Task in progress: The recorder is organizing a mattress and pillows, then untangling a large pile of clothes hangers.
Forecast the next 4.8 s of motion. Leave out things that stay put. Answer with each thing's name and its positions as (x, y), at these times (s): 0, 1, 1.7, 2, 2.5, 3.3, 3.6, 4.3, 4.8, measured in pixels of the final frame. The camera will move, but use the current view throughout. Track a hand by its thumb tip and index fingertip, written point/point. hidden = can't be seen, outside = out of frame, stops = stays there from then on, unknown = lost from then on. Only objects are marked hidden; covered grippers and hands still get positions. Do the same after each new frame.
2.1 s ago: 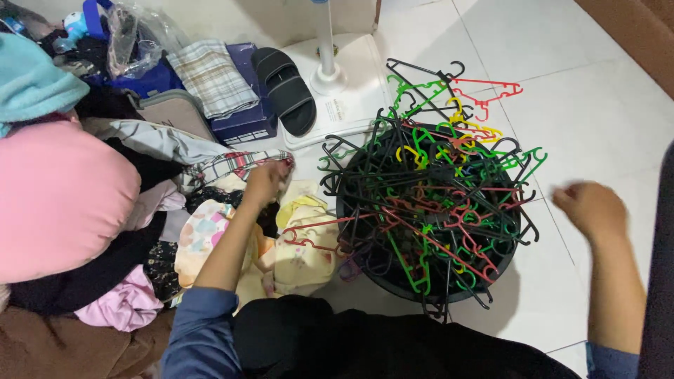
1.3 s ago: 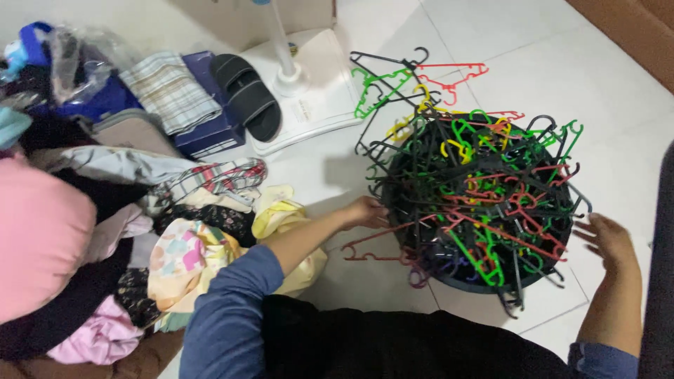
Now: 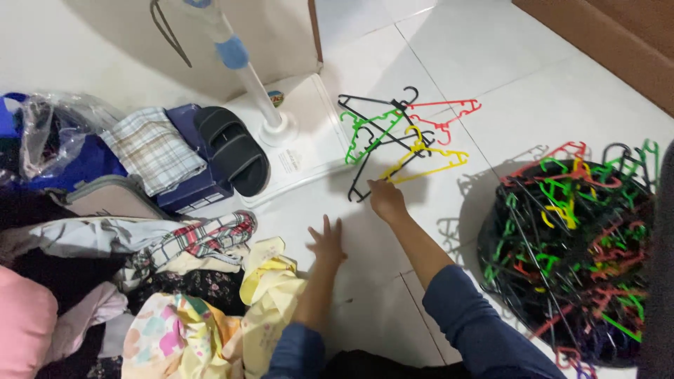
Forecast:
green plastic hanger: (369, 132) (369, 132) (373, 159) (355, 172) (308, 237) (410, 238) (548, 234) (625, 272) outside
black plastic hanger: (381, 114) (381, 114) (383, 122) (377, 146) (358, 210) (357, 216) (367, 208) (365, 202) (387, 213)
red plastic hanger: (442, 114) (442, 114) (441, 132) (433, 165) (390, 218) (398, 236) stops
black plastic hanger: (381, 160) (381, 160) (375, 177) (359, 199) (327, 261) (330, 270) stops
yellow plastic hanger: (423, 164) (408, 291) stops
left hand: (347, 255)/(337, 218) (338, 252)/(331, 214) (342, 255)/(335, 215) (324, 238)/(318, 224) (311, 253)/(315, 244) (373, 220)/(370, 206) (383, 223)/(374, 213) (372, 243)/(366, 233) (387, 247)/(382, 242)
right hand: (372, 196)/(369, 186) (391, 159)/(394, 106) (394, 174)/(397, 137) (384, 206)/(388, 171) (356, 263)/(347, 242) (457, 233)/(449, 215) (619, 259)/(610, 242) (651, 288)/(652, 284) (660, 272)/outside

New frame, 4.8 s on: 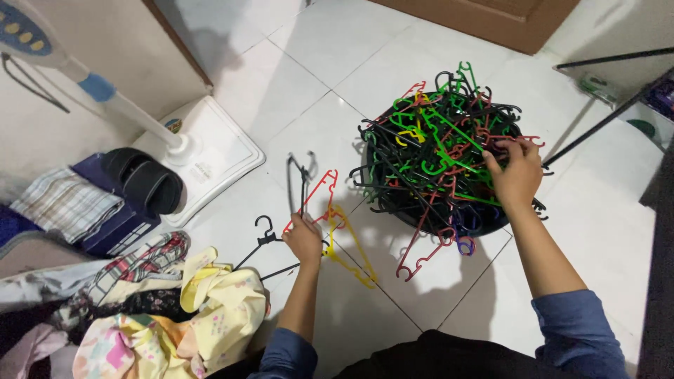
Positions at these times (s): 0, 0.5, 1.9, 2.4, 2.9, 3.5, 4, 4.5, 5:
black plastic hanger: (298, 189) (384, 99) hidden hidden hidden hidden hidden hidden hidden
red plastic hanger: (318, 203) (318, 203) (316, 209) (302, 197) (378, 111) (463, 148) (476, 159) stops
black plastic hanger: (272, 258) (272, 258) (272, 258) (272, 258) (272, 258) (272, 258) (272, 258) (272, 258) (285, 272)
left hand: (307, 218)/(303, 215) (353, 175)/(357, 169) (314, 227)/(311, 226) (308, 212)/(306, 210) (349, 156)/(363, 152) (404, 172)/(409, 163) (352, 161)/(357, 152) (255, 221)/(255, 214) (247, 244)/(248, 239)
right hand: (485, 154)/(500, 146) (434, 168)/(422, 157) (479, 168)/(497, 150) (471, 162)/(482, 145) (445, 170)/(434, 161) (488, 153)/(480, 150) (478, 145)/(482, 138) (279, 221)/(284, 219) (314, 256)/(312, 252)

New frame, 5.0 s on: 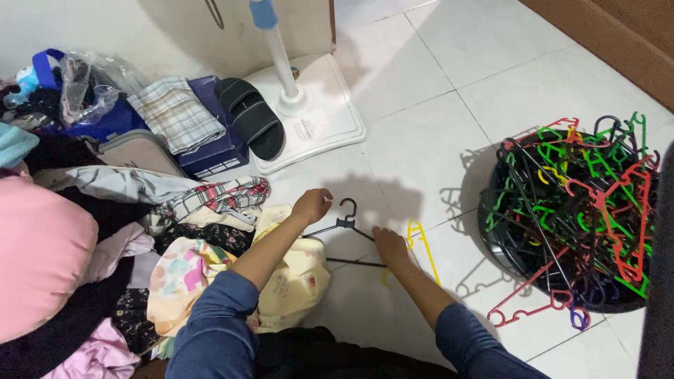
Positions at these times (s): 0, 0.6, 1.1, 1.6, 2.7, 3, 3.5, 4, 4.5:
black basin full of hangers: (574, 219) (574, 219) (574, 219) (574, 219) (574, 219) (574, 219) (574, 219) (571, 210) (536, 207)
black plastic hanger: (345, 242) (363, 206) (548, 165) (602, 211) hidden hidden hidden hidden hidden
yellow plastic hanger: (419, 256) (419, 256) (419, 256) (419, 256) (414, 290) (464, 237) (641, 184) (621, 197) (558, 175)
left hand: (330, 204)/(330, 198) (345, 179)/(344, 171) (414, 176)/(414, 157) (430, 249)/(437, 246) (422, 269)/(419, 268) (478, 224)/(468, 225) (523, 156)/(520, 135) (467, 205)/(478, 212) (443, 198)/(452, 199)
right hand: (381, 239)/(380, 234) (402, 202)/(397, 192) (620, 197)/(639, 186) (659, 247)/(667, 240) (646, 233)/(650, 225) (567, 275)/(556, 245) (669, 215)/outside (642, 224)/(662, 214) (538, 229)/(552, 197)

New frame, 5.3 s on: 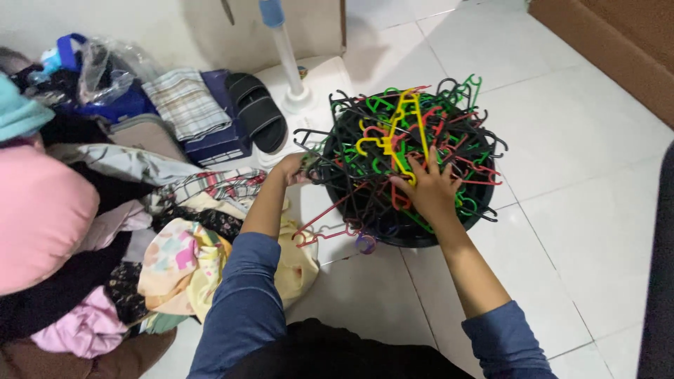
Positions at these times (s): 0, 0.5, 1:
pale yellow garment: (290, 258) (290, 258) (243, 278)
left hand: (312, 157)/(319, 158) (244, 237)/(240, 232) (232, 294)/(235, 269)
right hand: (390, 184)/(408, 157) (346, 166)/(353, 148) (277, 279)/(275, 238)

